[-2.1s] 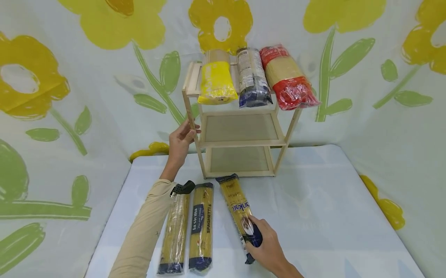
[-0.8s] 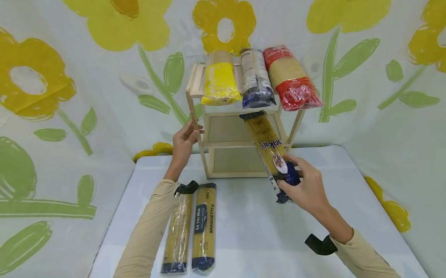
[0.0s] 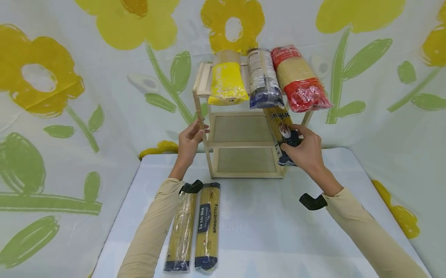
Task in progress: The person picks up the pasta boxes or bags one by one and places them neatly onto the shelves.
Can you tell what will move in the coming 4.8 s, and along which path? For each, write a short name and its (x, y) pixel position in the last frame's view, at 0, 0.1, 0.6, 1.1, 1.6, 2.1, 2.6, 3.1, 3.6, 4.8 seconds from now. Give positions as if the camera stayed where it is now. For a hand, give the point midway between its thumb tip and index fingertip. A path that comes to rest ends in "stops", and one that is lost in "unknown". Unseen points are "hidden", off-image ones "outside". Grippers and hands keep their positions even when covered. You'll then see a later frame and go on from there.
right hand: (286, 135) (285, 133) (281, 138) (280, 142) (281, 150) (283, 164) (267, 185) (234, 216) (219, 229) (204, 231)

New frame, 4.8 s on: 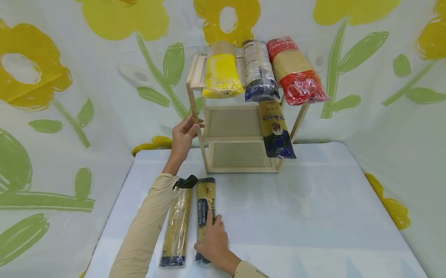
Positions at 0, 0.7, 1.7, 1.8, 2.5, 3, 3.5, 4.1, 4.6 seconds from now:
La Sicilia spaghetti bag with dark label: (206, 218) (217, 219) (241, 206) (242, 204) (256, 189) (259, 160) (254, 128) (251, 123) (250, 123)
right hand: (200, 227) (218, 230) (243, 217) (245, 215) (259, 201) (262, 170) (251, 133) (250, 126) (246, 132)

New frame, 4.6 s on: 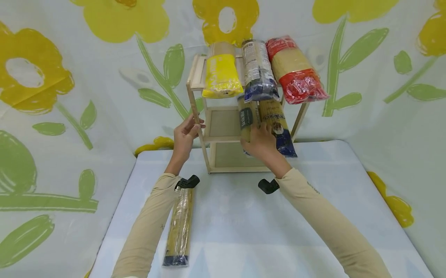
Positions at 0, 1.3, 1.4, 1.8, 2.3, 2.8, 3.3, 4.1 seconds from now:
clear spaghetti bag with barcode: (180, 223) (180, 223) (180, 223) (180, 223) (180, 223) (180, 221) (182, 219) (197, 220)
right hand: (246, 131) (217, 193) (215, 196) (204, 209) (190, 221) (178, 228) (177, 229) (203, 231)

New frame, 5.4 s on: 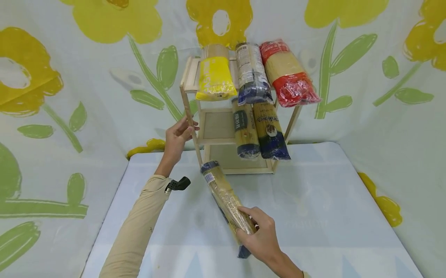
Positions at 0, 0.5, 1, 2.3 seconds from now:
clear spaghetti bag with barcode: (229, 205) (232, 182) (229, 155) (220, 125)
right hand: (237, 219) (241, 197) (237, 170) (217, 132)

